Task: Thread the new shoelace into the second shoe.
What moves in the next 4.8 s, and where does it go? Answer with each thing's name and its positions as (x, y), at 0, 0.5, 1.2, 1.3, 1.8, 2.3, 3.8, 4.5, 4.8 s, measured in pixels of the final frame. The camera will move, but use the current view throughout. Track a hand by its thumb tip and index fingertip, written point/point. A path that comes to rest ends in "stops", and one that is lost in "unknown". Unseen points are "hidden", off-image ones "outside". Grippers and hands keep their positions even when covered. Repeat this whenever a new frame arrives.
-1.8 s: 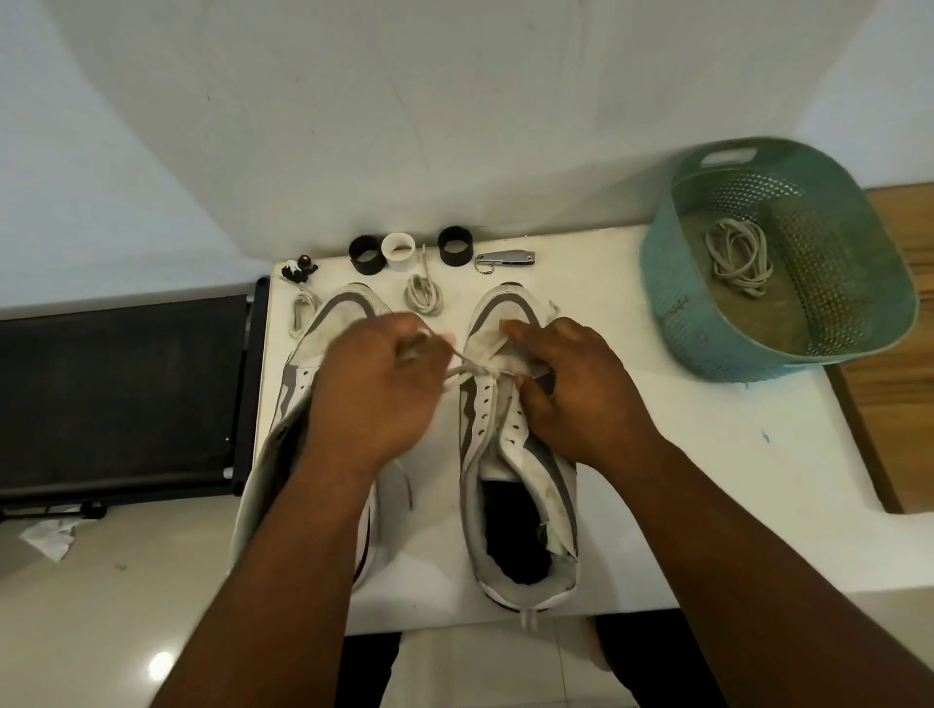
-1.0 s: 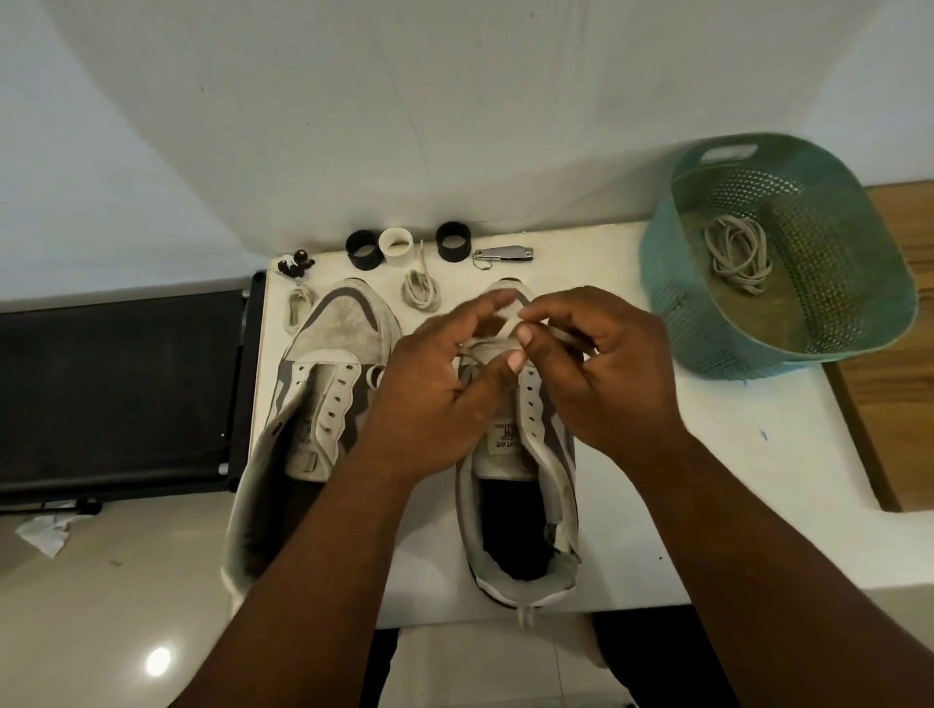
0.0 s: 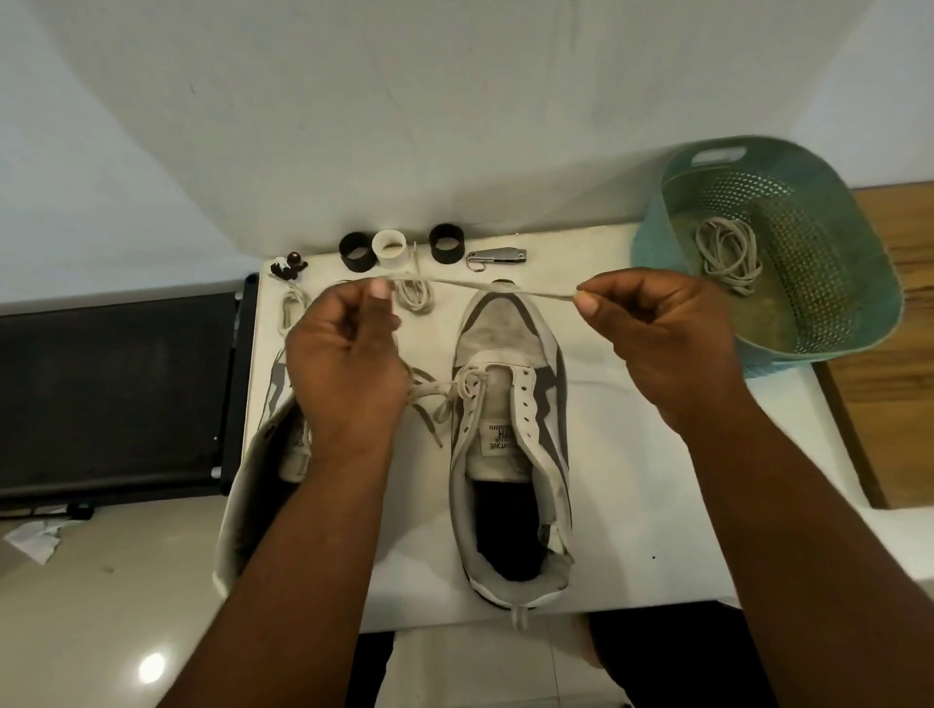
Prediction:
flat off-white shoelace: (474, 288) (494, 314) (499, 349) (491, 361) (510, 375) (521, 379) (516, 364) (501, 367) (499, 366)
left hand: (378, 280)/(393, 284) (454, 306)/(467, 307) (482, 343)/(485, 339) (481, 350)/(486, 352) (500, 375)/(499, 375) (509, 390)/(511, 389) (504, 364)/(502, 366) (502, 365)/(502, 349) (503, 364)/(504, 351)
right hand: (579, 294)/(580, 283) (553, 304)/(568, 306) (510, 342)/(533, 345) (487, 386)/(533, 362) (538, 380)/(524, 364) (538, 378)/(526, 353) (533, 358)/(527, 309) (555, 330)/(558, 327) (522, 346)/(531, 347)

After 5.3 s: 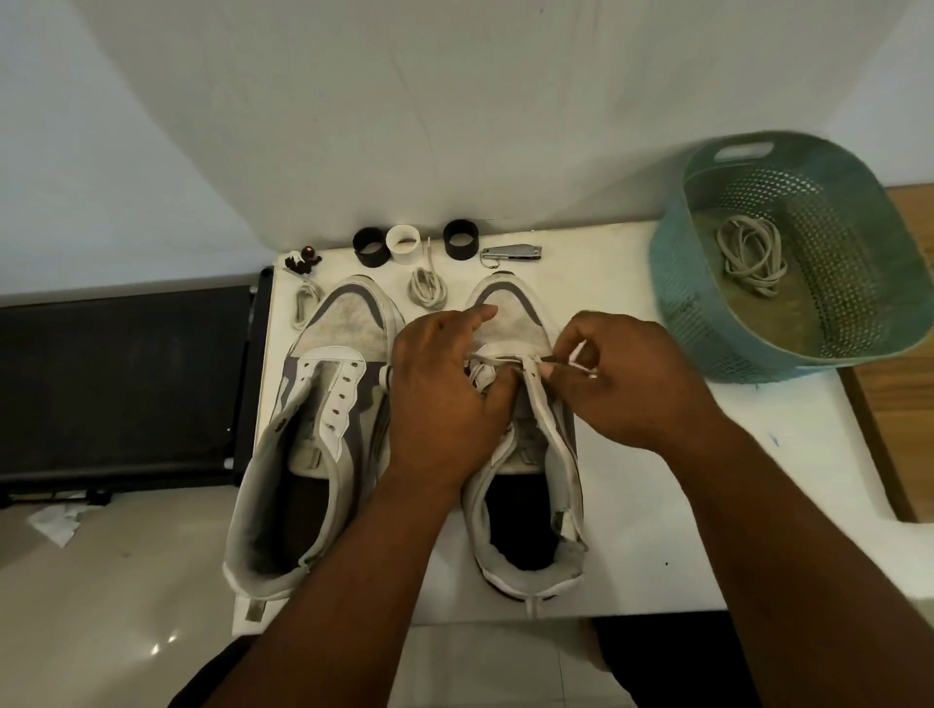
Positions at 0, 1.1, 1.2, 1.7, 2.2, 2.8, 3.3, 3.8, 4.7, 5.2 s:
flat off-white shoelace: (511, 363) (512, 367) (529, 366) (500, 366) (555, 350) (485, 333) (517, 324) (516, 373) (522, 368) (512, 334)
white and grey sneaker: (522, 439) (517, 442) (518, 441) (517, 441) (515, 442) (515, 462) stops
left hand: (508, 363)/(489, 312) (515, 372)/(472, 301) (516, 374)/(472, 303) (507, 371)/(485, 324) (517, 362)/(475, 324) (378, 252)/(471, 221) (461, 285)/(477, 248) (474, 238)/(472, 267) (387, 314)/(419, 322) (252, 264)/(283, 278)
right hand: (537, 369)/(554, 363) (535, 364)/(558, 363) (543, 380)/(565, 392) (528, 361)/(545, 350) (567, 343)/(556, 316) (599, 250)/(589, 242) (630, 347)/(619, 329) (614, 348)/(596, 338) (615, 253)/(603, 316) (583, 289)/(591, 341)

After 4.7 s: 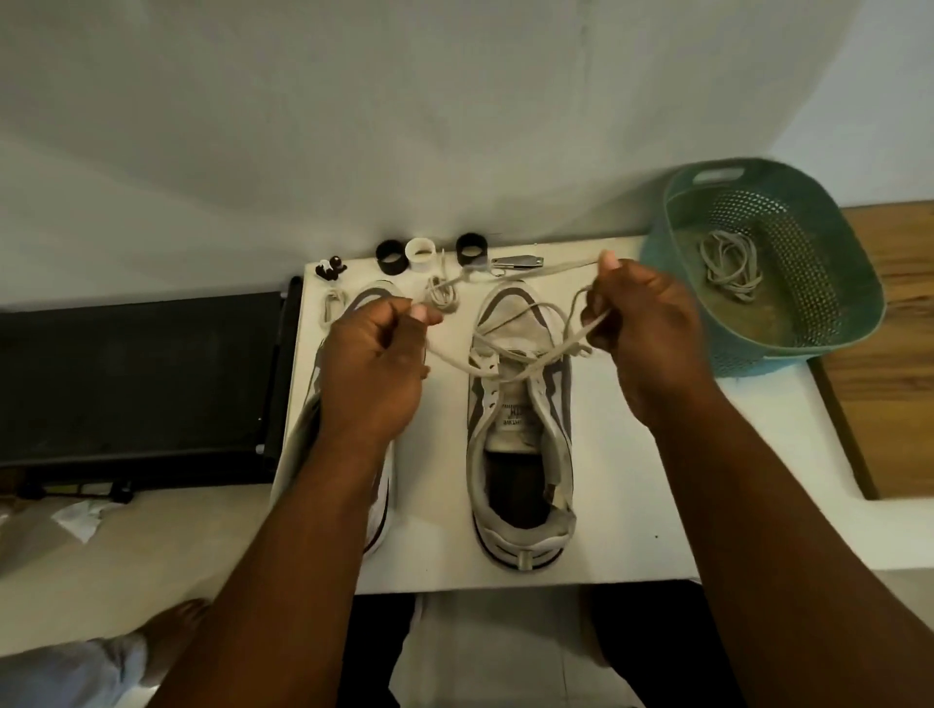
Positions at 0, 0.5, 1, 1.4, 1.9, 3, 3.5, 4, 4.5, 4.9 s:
flat off-white shoelace: (525, 350) (518, 322) (503, 345) (498, 350) (504, 327) hidden hidden hidden hidden (553, 363)
left hand: (413, 305)/(440, 312) (308, 260)/(330, 273) (462, 322)/(497, 303) (530, 339)/(483, 383) (499, 322)/(499, 312) unknown
right hand: (602, 255)/(593, 306) (577, 287)/(584, 332) (539, 312)/(515, 286) (497, 340)/(486, 307) (493, 350)/(490, 360) unknown

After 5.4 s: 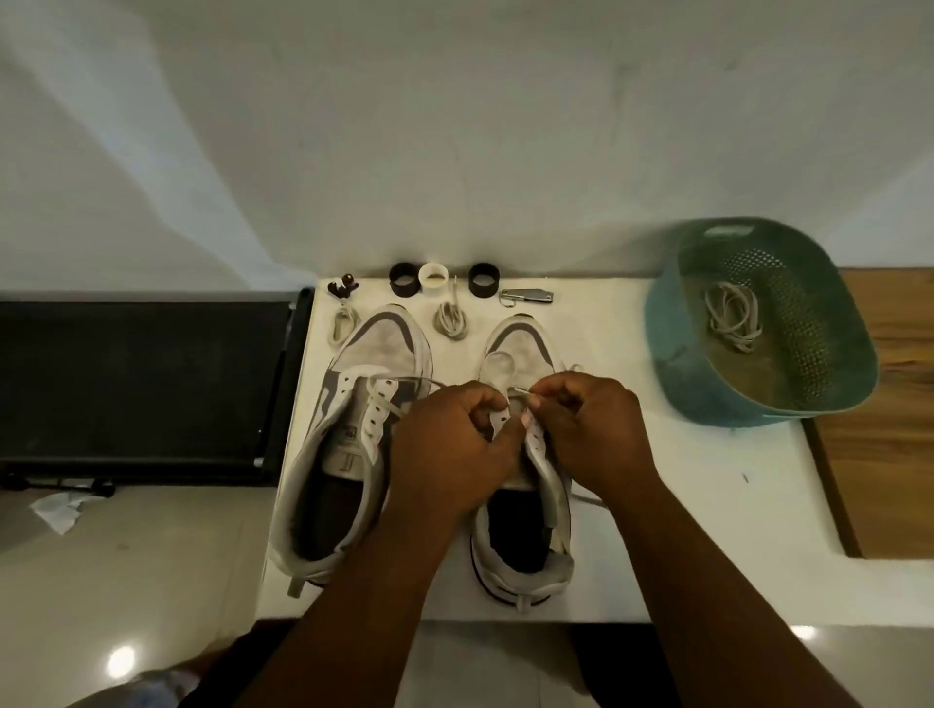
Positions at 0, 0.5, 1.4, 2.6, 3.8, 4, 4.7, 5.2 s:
flat off-white shoelace: (518, 394) (506, 394) (497, 397) (498, 402) (493, 386) (502, 396) (487, 386) (473, 382)
left hand: (525, 411)/(505, 405) (530, 420)/(479, 367) (498, 405)/(499, 397) (473, 363)/(471, 366) (463, 339)/(488, 354) (476, 343)/(487, 362) (472, 403)/(479, 341) (459, 377)/(449, 376)
right hand: (531, 395)/(527, 395) (529, 409)/(524, 409) (516, 401)/(510, 401) (514, 409)/(505, 393) (516, 408)/(557, 335) (512, 408)/(548, 340) (510, 401)/(507, 387) (515, 412)/(534, 350)

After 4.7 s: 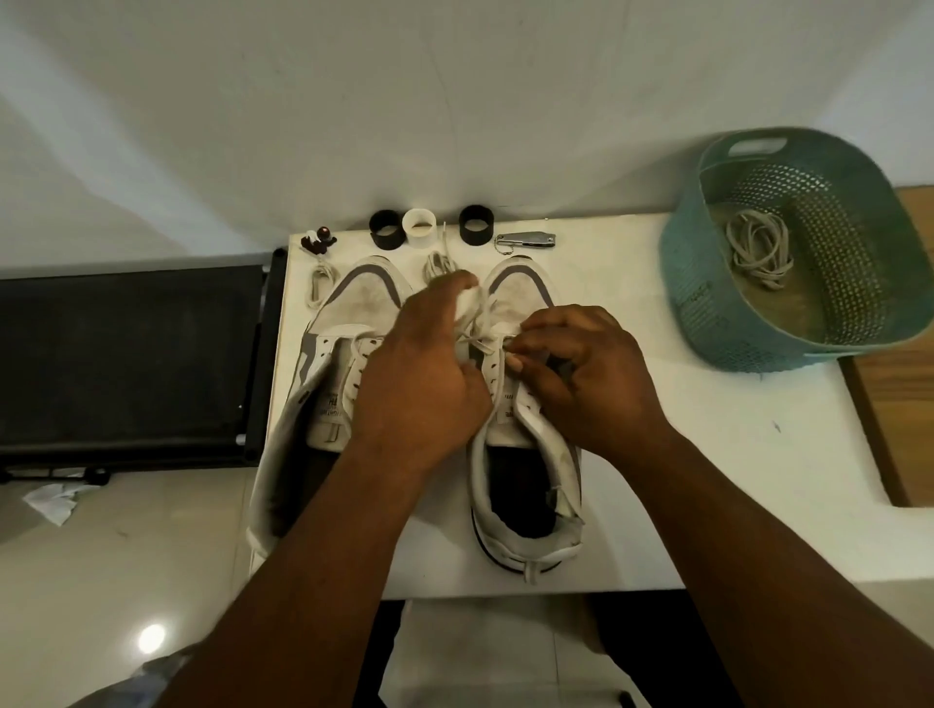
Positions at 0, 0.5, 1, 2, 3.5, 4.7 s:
flat off-white shoelace: (486, 339) (468, 335) (461, 330) (495, 311) (503, 352) (534, 349)
left hand: (470, 359)/(473, 287) (453, 329)/(442, 330) (435, 285)/(468, 287) (491, 286)/(532, 250) (511, 346)/(515, 346) (546, 369)/(545, 361)
right hand: (512, 355)/(508, 340) (518, 368)/(537, 296) (541, 315)/(540, 290) (508, 327)/(490, 314) (505, 406)/(538, 363) (550, 376)/(548, 384)

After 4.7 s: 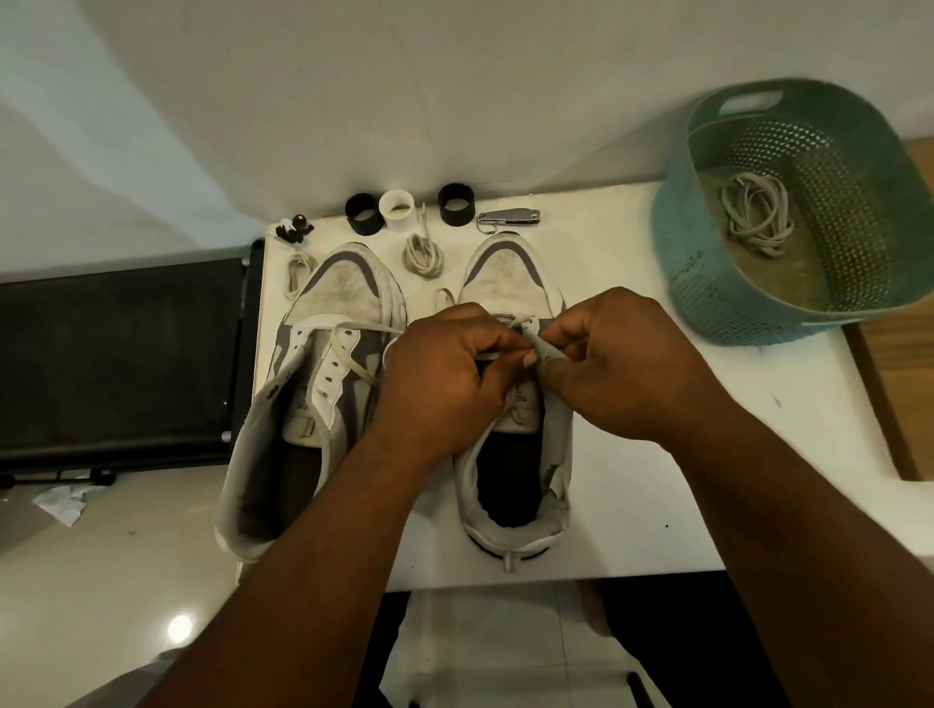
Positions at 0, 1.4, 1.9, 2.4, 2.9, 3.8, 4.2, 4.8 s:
flat off-white shoelace: (514, 330) (544, 334) (544, 336) (538, 339) (555, 335) (512, 319) stops
left hand: (527, 350)/(526, 342) (502, 352)/(469, 265) (494, 344)/(461, 261) (489, 346)/(460, 264) (486, 346)/(463, 272) (470, 286)/(472, 221) (468, 259)/(453, 224) (457, 262)/(466, 270)
right hand: (531, 358)/(530, 367) (599, 267)/(597, 294) (555, 296)/(582, 325) (564, 327)/(601, 343) (668, 233)/(684, 278) (574, 286)/(570, 287) (574, 261)/(556, 296) (551, 276)/(552, 273)

